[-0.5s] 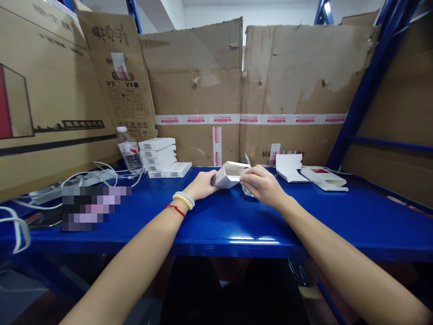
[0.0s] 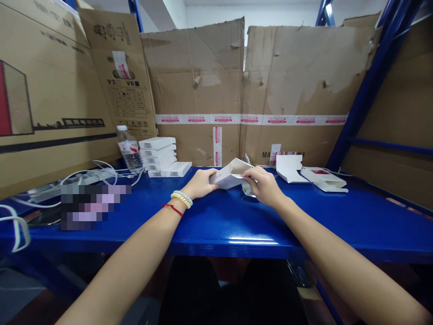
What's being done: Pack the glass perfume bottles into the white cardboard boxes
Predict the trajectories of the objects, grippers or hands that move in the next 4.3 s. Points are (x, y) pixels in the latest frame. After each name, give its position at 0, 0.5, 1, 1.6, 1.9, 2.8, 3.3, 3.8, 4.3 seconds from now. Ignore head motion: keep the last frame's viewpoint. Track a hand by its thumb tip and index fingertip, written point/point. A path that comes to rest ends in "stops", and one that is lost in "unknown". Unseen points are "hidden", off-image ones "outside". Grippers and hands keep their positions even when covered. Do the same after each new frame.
white cardboard box with printed text: (229, 174) (229, 168) (232, 167) (242, 166) (236, 160) (179, 163) stops
left hand: (219, 186)/(221, 178) (216, 179)/(218, 168) (223, 182)/(222, 166) (238, 196)/(228, 160) (229, 182)/(219, 156) (184, 170)/(164, 163) (184, 173)/(180, 171) (181, 171)/(177, 167) (188, 176)/(186, 169)
right hand: (245, 177)/(241, 180) (245, 176)/(242, 179) (249, 173)/(257, 155) (250, 167)/(252, 169) (254, 162)/(256, 163) (262, 164)/(263, 163) (266, 162)/(265, 166) (265, 163)/(265, 171) (263, 164)/(263, 171)

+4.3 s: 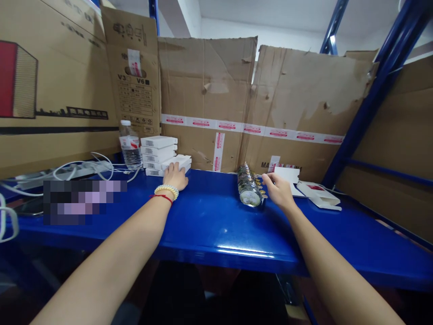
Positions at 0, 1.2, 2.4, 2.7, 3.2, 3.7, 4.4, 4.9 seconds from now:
white cardboard box with printed text: (178, 163) (195, 166) (235, 170) (240, 171) (241, 173) (239, 176) (191, 152) (230, 175)
left hand: (187, 177)/(185, 170) (182, 177)/(190, 164) (219, 185)/(219, 162) (222, 184)/(224, 164) (218, 183)/(229, 160) (217, 184)/(230, 163) (190, 171)/(182, 157) (215, 197)/(222, 172)
right hand: (263, 174)/(262, 181) (263, 174)/(262, 181) (260, 175)/(258, 181) (260, 175)/(259, 182) (258, 176)/(259, 184) (253, 182)/(256, 190) (270, 175)/(265, 173) (251, 190)/(261, 161)

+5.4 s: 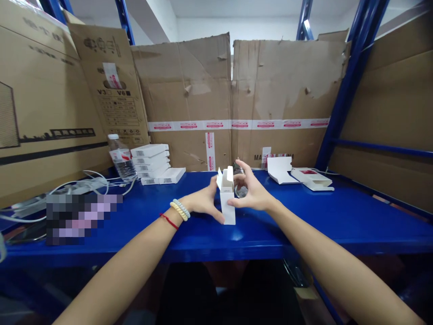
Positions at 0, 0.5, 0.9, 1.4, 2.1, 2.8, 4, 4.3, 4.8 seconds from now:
white cardboard box with printed text: (227, 199) (228, 199) (229, 199) (229, 199) (233, 198) (219, 166) (171, 167) stops
right hand: (227, 202)/(235, 160) (227, 204)/(231, 166) (229, 204)/(231, 166) (228, 203)/(230, 167) (232, 203)/(231, 167) (216, 161)/(224, 141) (300, 156)/(299, 158) (296, 166)/(298, 164) (285, 174)/(291, 168)

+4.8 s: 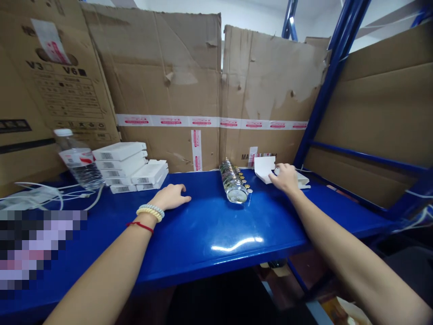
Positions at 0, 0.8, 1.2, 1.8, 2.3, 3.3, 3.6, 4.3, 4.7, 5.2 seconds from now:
white cardboard box with pink picture: (295, 178) (305, 166) (218, 150) (194, 171) (195, 175) (202, 174) (202, 174) (202, 172) (202, 167) (200, 175)
left hand: (191, 196)/(185, 191) (191, 198)/(187, 193) (199, 171)/(199, 167) (192, 169)/(196, 164) (189, 169)/(201, 169) (190, 180)/(196, 163) (196, 185)/(197, 165) (191, 177)/(196, 165) (198, 181)/(195, 165) (207, 192)/(195, 175)
right hand: (272, 175)/(277, 168) (299, 170)/(314, 170) (226, 171)/(238, 148) (206, 202)/(208, 169) (208, 199)/(210, 188) (214, 185)/(210, 184) (213, 189)/(210, 186) (217, 181)/(219, 183) (215, 184)/(220, 176) (213, 187)/(218, 166)

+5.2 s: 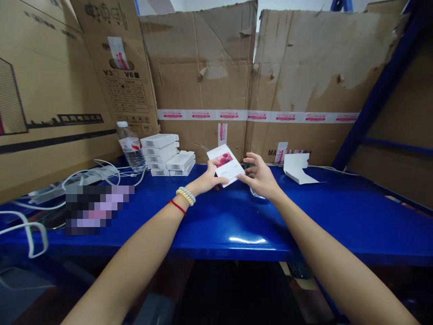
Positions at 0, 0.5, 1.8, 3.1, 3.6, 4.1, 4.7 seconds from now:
white cardboard box with pink picture: (225, 164) (227, 170) (230, 165) (227, 166) (215, 153) (211, 166) (211, 164)
white folding cardboard insert: (298, 168) (298, 168) (298, 168) (298, 168) (298, 168) (298, 163) (305, 149)
left hand: (231, 181)/(220, 165) (231, 191)/(222, 168) (226, 181)/(223, 161) (227, 179)/(220, 163) (217, 170)/(201, 148) (211, 180)/(207, 168) (210, 160)/(200, 145)
right hand: (238, 176)/(243, 157) (236, 179)/(234, 172) (237, 175)/(234, 165) (236, 176)/(234, 170) (245, 169)/(242, 167) (288, 170)/(289, 165) (302, 160)/(300, 159)

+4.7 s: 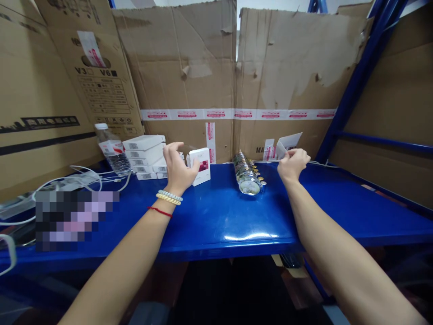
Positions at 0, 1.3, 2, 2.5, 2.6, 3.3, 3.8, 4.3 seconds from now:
white folding cardboard insert: (288, 145) (219, 154) (225, 166) (231, 171) (230, 170) (227, 170) (223, 167) (223, 170)
left hand: (197, 160)/(185, 145) (210, 170)/(212, 158) (220, 185)/(226, 168) (233, 189)/(228, 157) (233, 189)/(226, 156) (232, 186)/(221, 153) (230, 175)/(220, 153) (215, 160)/(221, 156)
right hand: (286, 156)/(285, 155) (244, 161)/(253, 142) (228, 181)/(234, 141) (227, 183)/(230, 146) (226, 182)/(228, 147) (231, 171)/(228, 149) (229, 164)/(226, 158) (237, 163)/(228, 153)

